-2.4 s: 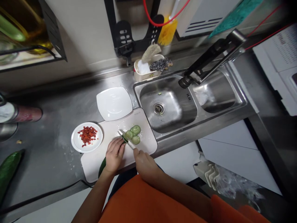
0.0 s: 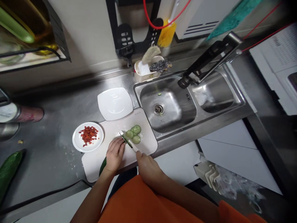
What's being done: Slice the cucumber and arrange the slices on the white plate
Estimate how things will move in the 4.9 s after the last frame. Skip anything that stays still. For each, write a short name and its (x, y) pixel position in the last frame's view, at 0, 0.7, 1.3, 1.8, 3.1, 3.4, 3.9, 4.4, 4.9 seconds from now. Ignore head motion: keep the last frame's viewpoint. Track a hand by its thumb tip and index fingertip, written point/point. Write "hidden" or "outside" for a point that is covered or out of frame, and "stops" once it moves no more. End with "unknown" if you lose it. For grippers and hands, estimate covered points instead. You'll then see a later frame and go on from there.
kitchen knife: (133, 146) (130, 142) (136, 140) (134, 148) (131, 145) (130, 142) (133, 143) (140, 141) (140, 137)
partly cut cucumber: (109, 155) (109, 154) (108, 154) (108, 156) (108, 156) (108, 155) (109, 156) (93, 163) (85, 166)
left hand: (123, 144)/(125, 140) (123, 144)/(126, 140) (123, 144)/(125, 139) (123, 144)/(124, 140) (123, 144)/(124, 140) (123, 144)/(125, 140) (123, 147)/(122, 139) (102, 160)/(99, 151) (93, 162)/(90, 153)
right hand: (143, 159)/(139, 159) (139, 152)/(134, 149) (144, 150)/(140, 147) (145, 162)/(140, 160) (140, 156)/(136, 155) (138, 153)/(134, 151) (140, 149)/(138, 148) (146, 146)/(145, 146) (145, 145)/(146, 143)

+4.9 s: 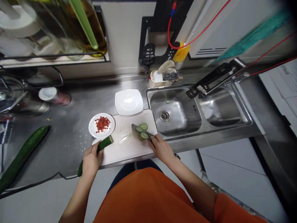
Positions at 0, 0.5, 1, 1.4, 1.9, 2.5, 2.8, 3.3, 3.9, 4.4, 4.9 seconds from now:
kitchen knife: (146, 134) (148, 133) (155, 138) (158, 141) (157, 144) (141, 144) (139, 143) (136, 144) (135, 143) (140, 150) (147, 149)
cucumber slice: hidden hidden (144, 127) (145, 127) (145, 127) (125, 134) (125, 134) (125, 133) (125, 133) (125, 134) (122, 133)
left hand: (101, 149)/(100, 140) (138, 146)/(141, 138) (141, 127)/(140, 130) (147, 131)/(145, 134) (140, 129)/(140, 131) (125, 138)/(122, 132) (124, 138)/(123, 132) (124, 138)/(123, 130) (124, 137)/(123, 131) (124, 137)/(123, 130) (125, 134)/(127, 131)
right hand: (150, 142)/(151, 141) (154, 143)/(152, 141) (164, 145)/(158, 141) (169, 146)/(163, 141) (170, 153)/(164, 150) (148, 151)/(145, 150) (147, 150)/(144, 147) (144, 151)/(140, 149) (143, 152)/(138, 149) (150, 160)/(145, 157) (160, 162)/(153, 158)

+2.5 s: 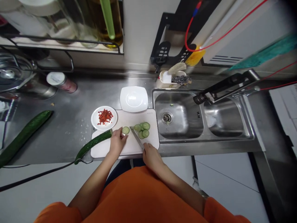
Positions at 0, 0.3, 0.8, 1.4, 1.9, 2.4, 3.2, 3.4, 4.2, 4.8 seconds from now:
kitchen knife: (140, 142) (139, 141) (136, 141) (134, 141) (139, 148) (146, 149) (146, 149) (147, 148) (140, 142) (139, 141)
cucumber slice: (126, 130) (126, 130) (126, 129) (126, 129) (126, 130) (123, 129) (118, 127) stops
cucumber slice: (137, 128) (137, 128) (137, 128) (137, 128) (137, 128) (137, 128) (137, 128) (131, 131) stops
left hand: (126, 134)/(123, 127) (124, 134)/(124, 128) (124, 134)/(124, 126) (124, 133)/(124, 127) (124, 133)/(124, 126) (125, 130)/(128, 128) (133, 128)/(135, 124) (128, 131)/(129, 129) (128, 135)/(129, 130) (128, 135)/(129, 130)
right hand: (147, 151)/(143, 149) (145, 149)/(143, 146) (143, 150)/(139, 147) (142, 150)/(137, 147) (148, 159)/(142, 156) (158, 163)/(150, 158) (159, 162)/(151, 157) (158, 160)/(151, 156) (149, 150)/(144, 146) (148, 151)/(143, 147)

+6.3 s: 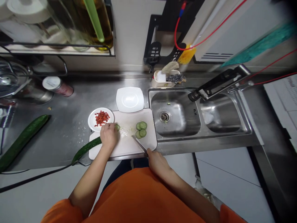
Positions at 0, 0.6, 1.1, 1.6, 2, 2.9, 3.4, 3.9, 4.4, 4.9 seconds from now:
kitchen knife: (142, 147) (145, 149) (144, 149) (144, 148) (143, 146) (135, 145) (135, 144) (141, 152) (143, 149) (143, 148)
cucumber slice: hidden (142, 126) (143, 125) (142, 125) (128, 133) (128, 134) (128, 133) (129, 133) (126, 133) (118, 127)
left hand: (115, 127)/(116, 125) (142, 127)/(142, 123) (142, 127)/(141, 124) (140, 127)/(141, 126) (124, 131)/(126, 129) (127, 137)/(127, 132) (127, 137)/(127, 131) (127, 135)/(127, 130) (122, 131)/(124, 131) (116, 126)/(118, 125)
right hand: (154, 158)/(148, 156) (155, 160)/(149, 156) (155, 158)/(149, 155) (155, 158)/(149, 155) (153, 156)/(148, 154) (144, 155)/(139, 151) (143, 155)/(138, 150) (152, 166)/(145, 162) (154, 163)/(147, 159) (154, 161)/(147, 157)

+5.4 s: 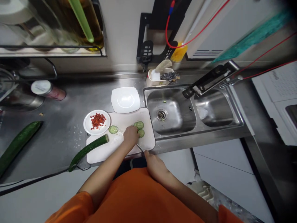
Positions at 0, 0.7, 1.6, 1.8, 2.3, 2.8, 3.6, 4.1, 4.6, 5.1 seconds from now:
kitchen knife: (142, 149) (142, 147) (140, 144) (138, 144) (135, 143) (133, 143) (142, 147) (142, 147) (144, 149) (147, 151)
cucumber slice: (141, 133) (125, 133) (126, 133) (126, 134) (126, 133) (126, 133) (126, 133) (116, 129) stops
left hand: (138, 133)/(137, 132) (124, 131)/(128, 130) (126, 137)/(124, 130) (125, 137)/(124, 130) (125, 137)/(124, 131) (125, 137)/(124, 131) (125, 135)/(124, 132) (113, 129)/(113, 128) (130, 133)/(130, 131) (133, 137)/(135, 135)
right hand: (152, 161)/(146, 157) (153, 159)/(147, 155) (151, 155)/(145, 151) (148, 155)/(143, 151) (144, 152)/(139, 149) (142, 152)/(138, 149) (154, 158)/(148, 155) (154, 158)/(148, 154) (156, 160)/(149, 157) (160, 163)/(154, 159)

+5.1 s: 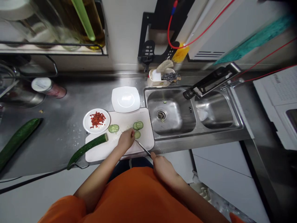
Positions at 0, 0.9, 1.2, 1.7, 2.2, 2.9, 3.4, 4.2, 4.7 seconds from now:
kitchen knife: (146, 151) (146, 148) (142, 145) (137, 142) (135, 141) (143, 148) stops
cucumber slice: (137, 134) (128, 133) (127, 132) (127, 132) (127, 132) (128, 132) (117, 128) (114, 129) (114, 129)
left hand: (132, 136)/(134, 135) (125, 131)/(128, 129) (125, 134)/(125, 126) (126, 137)/(124, 130) (125, 136)/(124, 130) (124, 131)/(126, 130) (115, 128)/(115, 129) (138, 126)/(138, 123) (139, 126)/(139, 122)
right hand: (159, 163)/(152, 159) (158, 159)/(151, 155) (152, 155)/(147, 152) (146, 151)/(141, 148) (144, 151)/(139, 147) (155, 159)/(149, 156) stops

